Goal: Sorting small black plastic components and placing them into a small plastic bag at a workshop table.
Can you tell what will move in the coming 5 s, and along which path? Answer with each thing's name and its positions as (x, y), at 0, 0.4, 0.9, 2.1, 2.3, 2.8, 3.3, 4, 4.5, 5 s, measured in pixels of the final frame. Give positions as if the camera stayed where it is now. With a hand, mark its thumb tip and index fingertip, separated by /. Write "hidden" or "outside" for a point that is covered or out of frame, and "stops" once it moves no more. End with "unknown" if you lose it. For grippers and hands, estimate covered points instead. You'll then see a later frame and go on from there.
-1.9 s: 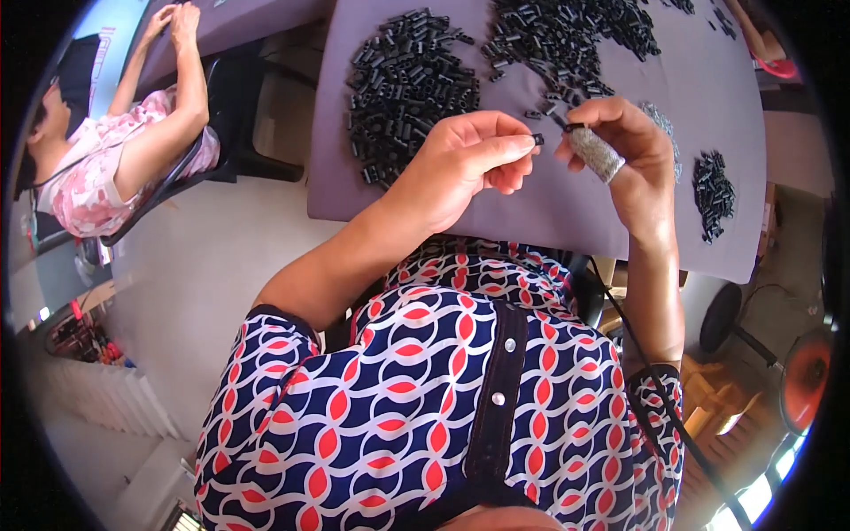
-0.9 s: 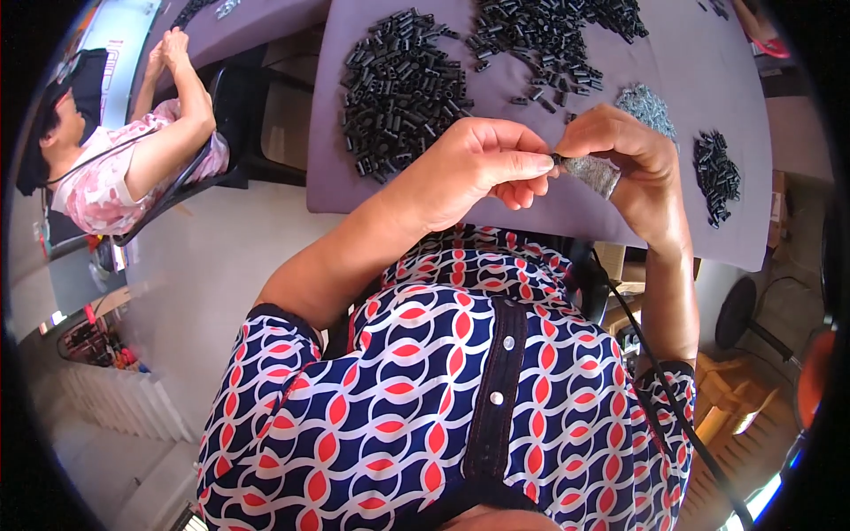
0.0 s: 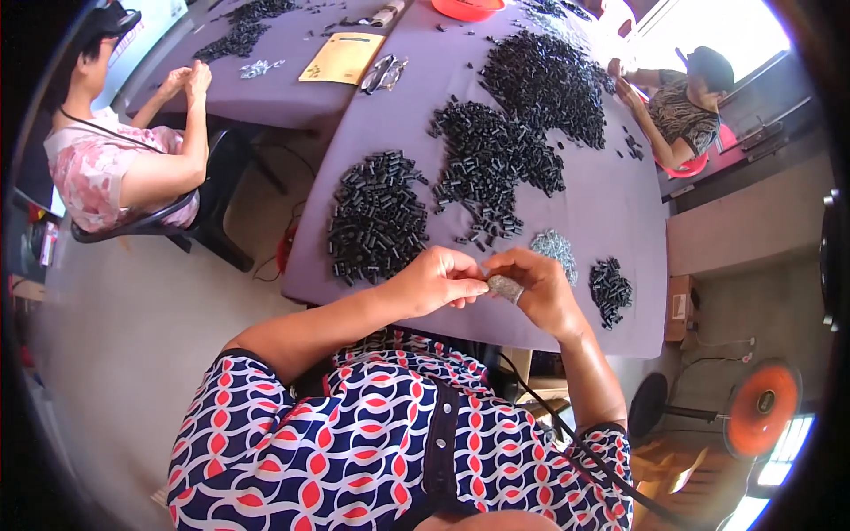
small black plastic piece: hidden hidden hidden hidden hidden hidden hidden (456, 243) (462, 278) (465, 291)
left hand: (484, 289)/(484, 294) (471, 316)/(471, 317) (465, 332)/(464, 325) (503, 281)/(506, 281) (500, 269)/(506, 279) (496, 280)/(503, 285) (491, 299)/(495, 304) (450, 246)/(451, 237) (456, 285)/(460, 275) (461, 297)/(467, 287)
right hand: (492, 287)/(486, 272) (482, 311)/(476, 297) (481, 329)/(480, 323) (489, 296)/(502, 249) (486, 296)/(497, 256) (482, 298)/(498, 262) (483, 316)/(495, 284) (576, 296)/(592, 273) (516, 323)/(533, 292) (519, 316)/(531, 289)

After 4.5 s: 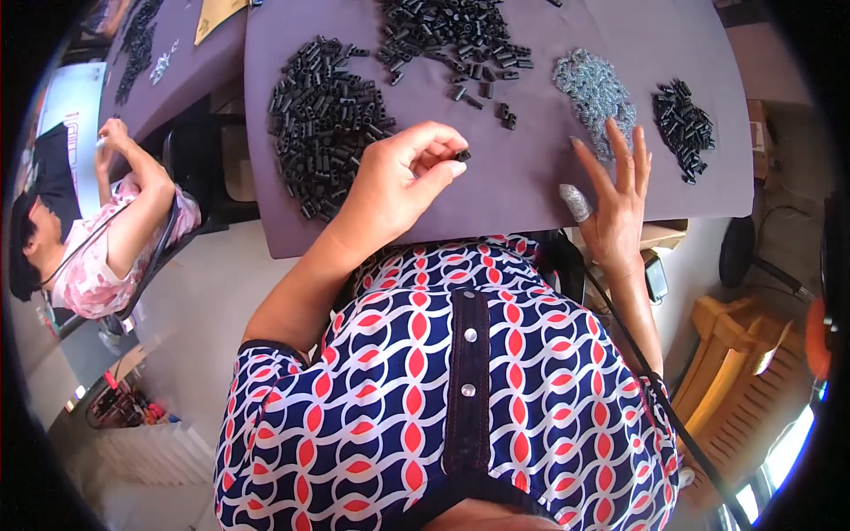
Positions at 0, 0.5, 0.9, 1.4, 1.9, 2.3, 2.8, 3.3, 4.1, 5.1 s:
small black plastic piece: (462, 155) (471, 172) (483, 179) (481, 179) (486, 167) (478, 168) (494, 192) (484, 203) (456, 180) (430, 187)
left hand: (456, 167)/(458, 151) (467, 183)/(473, 165) (476, 187)/(482, 172) (475, 188)/(481, 174) (474, 171)/(485, 165) (474, 178)/(483, 165) (486, 202)/(494, 189) (483, 215)/(489, 194) (445, 184)/(455, 184) (421, 192)/(432, 188)
right hand: (564, 189)/(577, 143) (567, 177)/(574, 139) (531, 179)/(539, 133) (555, 175)/(566, 130) (584, 154)/(568, 124) (574, 153)/(564, 133) (508, 202)/(512, 182) (499, 217)/(501, 195) (511, 115)/(488, 93) (548, 131)/(544, 100)

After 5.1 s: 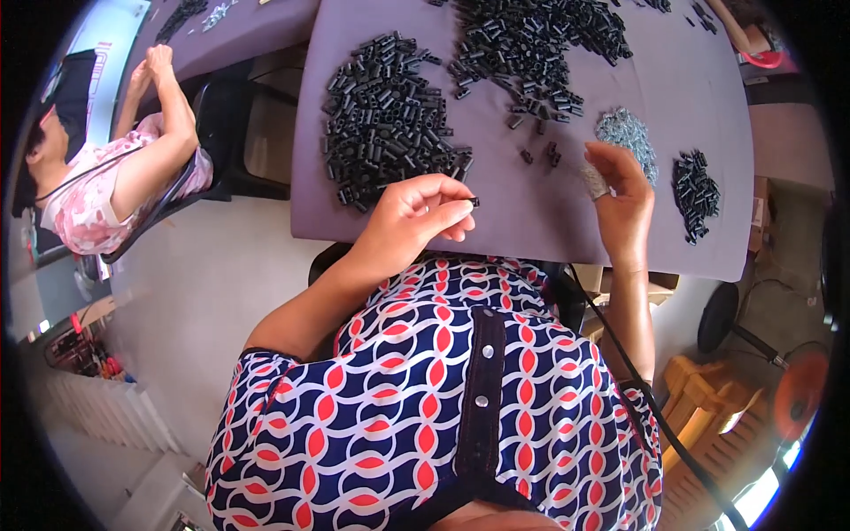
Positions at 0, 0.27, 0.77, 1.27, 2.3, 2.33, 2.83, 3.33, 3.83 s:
small black plastic piece: (474, 202) (484, 221) (488, 234) (490, 230) stops
left hand: (466, 205)/(474, 203) (471, 224)/(483, 220) (476, 239)/(491, 231) (480, 235)/(488, 226) stops
right hand: (583, 175)/(587, 147) (569, 183)/(567, 145) (539, 181)/(527, 145) (491, 116)/(469, 84) (530, 171)/(519, 133) (533, 169)/(521, 131) (537, 167)/(525, 129) (537, 159)/(533, 120) (528, 130)/(526, 113)

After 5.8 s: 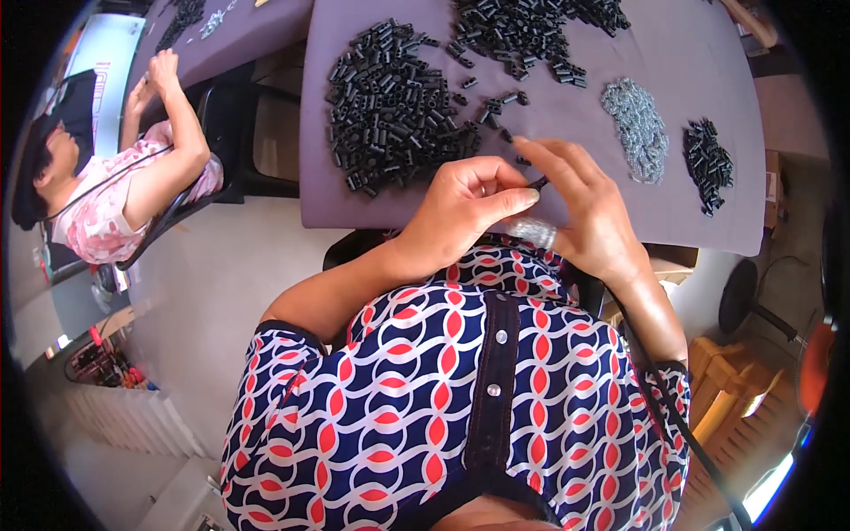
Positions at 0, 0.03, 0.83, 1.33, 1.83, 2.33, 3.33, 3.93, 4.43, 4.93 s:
small black plastic piece: (533, 187) (534, 188) (538, 205) (536, 213) hidden hidden hidden hidden hidden hidden
small black plastic piece: hidden hidden hidden hidden hidden hidden hidden hidden (545, 147) (550, 200)
left hand: (527, 197)/(531, 196) (528, 198)/(533, 197) (529, 192)/(545, 204) (523, 201)/(541, 205) (520, 172)/(528, 130) (508, 138)/(515, 127) (485, 100)/(487, 85) (505, 73)/(508, 66) (541, 156)/(537, 148) (540, 205)/(550, 194)
right hand: (541, 216)/(530, 143) (538, 212)/(527, 143) (522, 217)/(522, 164) (516, 225)/(513, 172) (652, 162)/(672, 132) (695, 171)/(712, 147) (635, 165)/(628, 143) (602, 174)/(607, 158) (574, 166)/(572, 152) (560, 205)/(559, 179)

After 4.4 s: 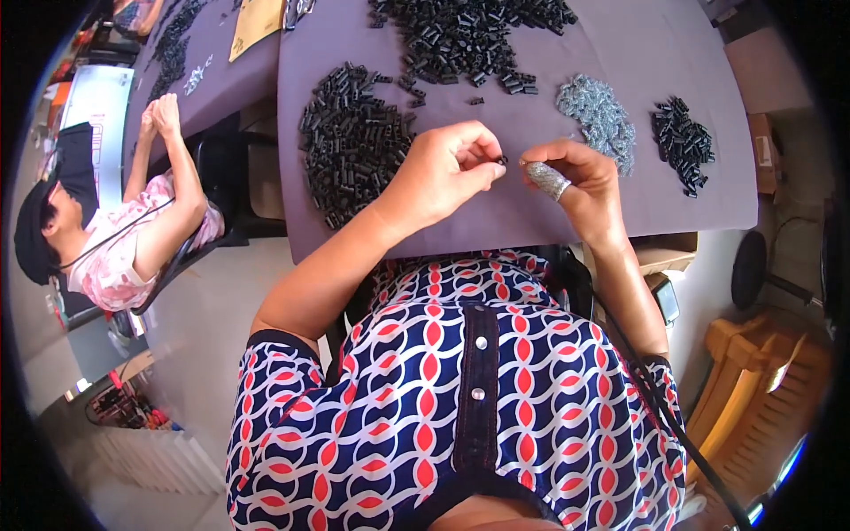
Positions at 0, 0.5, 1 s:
small black plastic piece: (502, 161) (512, 212) (474, 201)
left hand: (499, 170)/(494, 163) (503, 219)/(512, 206) (470, 210)/(475, 204)
right hand: (533, 174)/(529, 161) (523, 216)/(518, 190) (499, 113)/(488, 95)

